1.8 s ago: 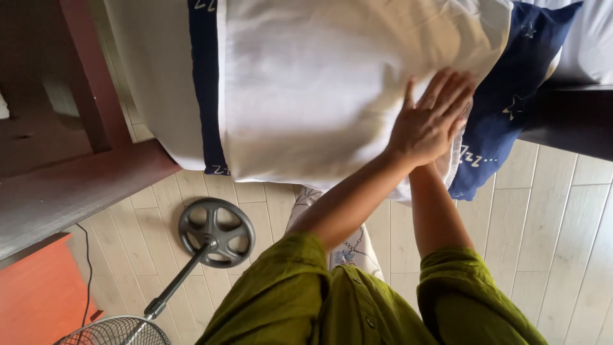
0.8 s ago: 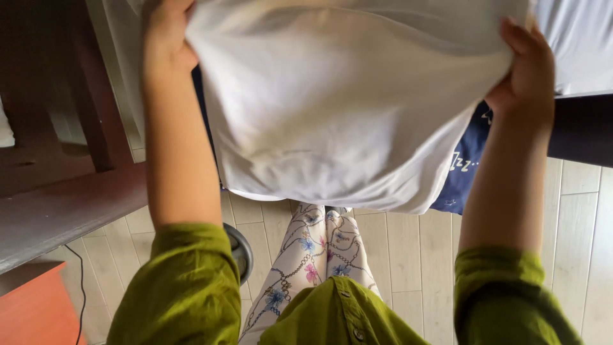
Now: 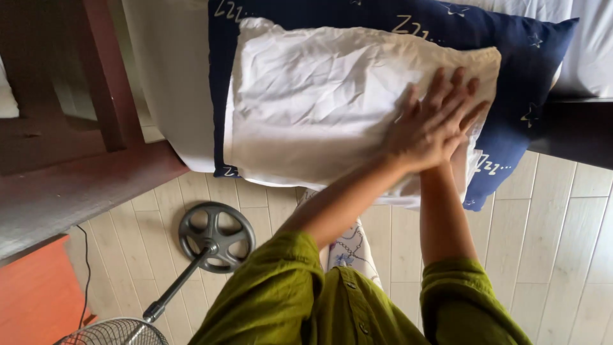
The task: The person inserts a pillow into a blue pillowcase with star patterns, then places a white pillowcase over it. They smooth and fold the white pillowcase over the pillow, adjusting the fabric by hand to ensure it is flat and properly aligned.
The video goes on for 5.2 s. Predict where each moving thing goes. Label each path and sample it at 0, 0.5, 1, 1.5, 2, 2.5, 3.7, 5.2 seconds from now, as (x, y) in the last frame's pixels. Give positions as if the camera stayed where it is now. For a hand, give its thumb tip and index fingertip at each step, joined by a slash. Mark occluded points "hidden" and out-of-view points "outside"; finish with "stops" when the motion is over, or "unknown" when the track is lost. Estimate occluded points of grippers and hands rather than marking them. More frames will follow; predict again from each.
white pillowcase: (354, 110) (354, 110) (376, 146) (368, 104) (361, 71) (363, 88) (352, 96) (352, 96)
left hand: (453, 131)/(459, 93) (260, 80)/(221, 51) (207, 48)/(230, 47) outside (242, 107)/(231, 96) (231, 133)/(232, 123) (317, 73)/(304, 48) (269, 147)/(246, 115)
right hand: (418, 101)/(444, 71) (437, 123)/(493, 113) (555, 116)/(543, 105) outside (448, 153)/(472, 132) (478, 175)/(479, 165) (411, 121)/(437, 97) (478, 145)/(489, 128)

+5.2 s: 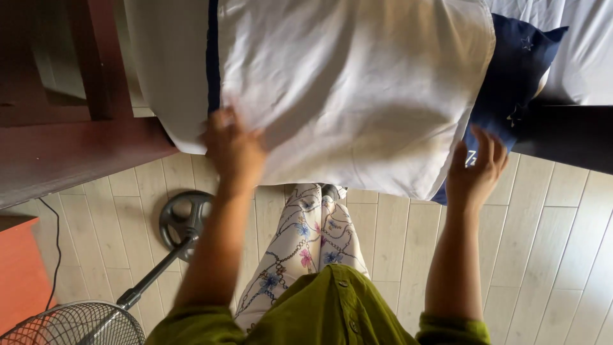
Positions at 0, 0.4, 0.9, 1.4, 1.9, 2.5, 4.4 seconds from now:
white pillowcase: (350, 86) (350, 86) (350, 86) (350, 86) (362, 83) (348, 92) (364, 55)
left hand: (256, 132)/(234, 97) (396, 106)/(408, 75) (365, 60)/(353, 25) (247, 6)/outside outside (437, 92)/(438, 49) unknown
right hand: (462, 145)/(474, 128) (417, 105)/(448, 82) (412, 105)/(442, 82) (437, 78)/(466, 60) (521, 65)/(540, 26) (403, 67)/(427, 34) (543, 50)/(547, 44)

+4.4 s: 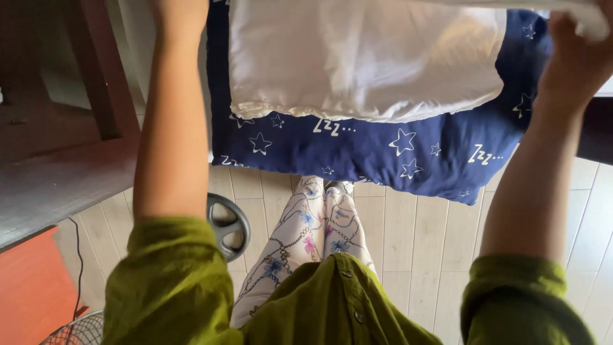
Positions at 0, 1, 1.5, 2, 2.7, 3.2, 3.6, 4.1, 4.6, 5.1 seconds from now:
white pillowcase: (369, 48) (375, 46) (351, 69) (354, 76) (358, 87) (356, 87) (364, 83) (352, 86) stops
right hand: (560, 32)/(564, 25) (552, 63)/(539, 58) (460, 136)/(452, 128) unknown

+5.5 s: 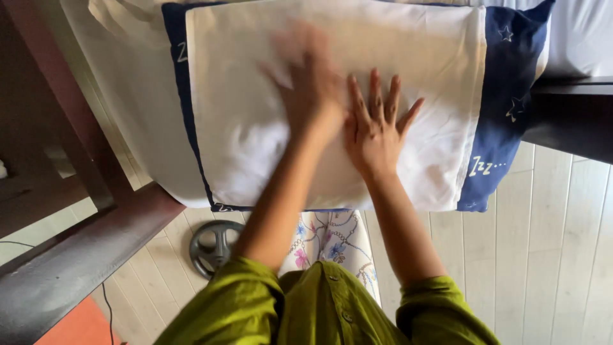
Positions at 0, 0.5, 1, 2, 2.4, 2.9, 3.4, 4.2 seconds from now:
white pillowcase: (335, 105) (335, 105) (335, 105) (527, 34) (342, 120) (355, 127) (347, 118) (347, 118)
left hand: (338, 79)/(320, 38) (237, 122)/(219, 97) (287, 152)/(267, 127) (114, 84)/(102, 80) (221, 165)/(216, 170) (199, 93)/(199, 94) (303, 59)/(275, 41) (244, 97)/(226, 73)
right hand: (359, 111)/(366, 74) (438, 129)/(461, 103) (392, 161)/(413, 134) outside (468, 166)/(472, 152) (527, 88)/(532, 98) (457, 80)/(458, 45) (381, 91)/(386, 52)

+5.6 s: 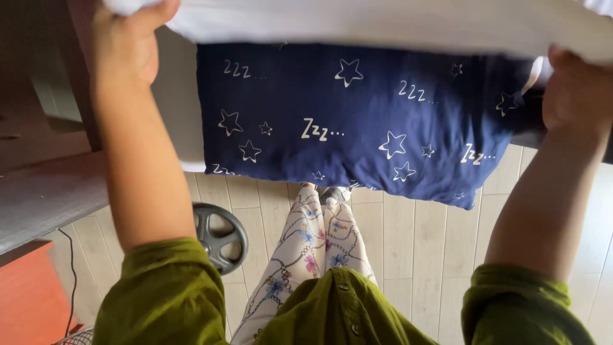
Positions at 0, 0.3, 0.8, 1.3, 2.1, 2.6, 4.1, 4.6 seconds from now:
white pillowcase: (374, 21) (345, 84) (341, 91) stops
left hand: (183, 16)/(168, 5) (204, 95)/(209, 86) (435, 95)/(422, 59) (248, 69)/(234, 43) (245, 64)/(231, 39) (242, 65)/(219, 40) (387, 73)/(390, 31) (370, 88)/(343, 54)
right hand: (536, 55)/(539, 32) (483, 129)/(473, 119) (413, 74)/(433, 50) (403, 76)/(426, 51) (371, 86)/(399, 59) (418, 88)/(443, 60) (391, 85)/(407, 53) (422, 84)/(447, 59)

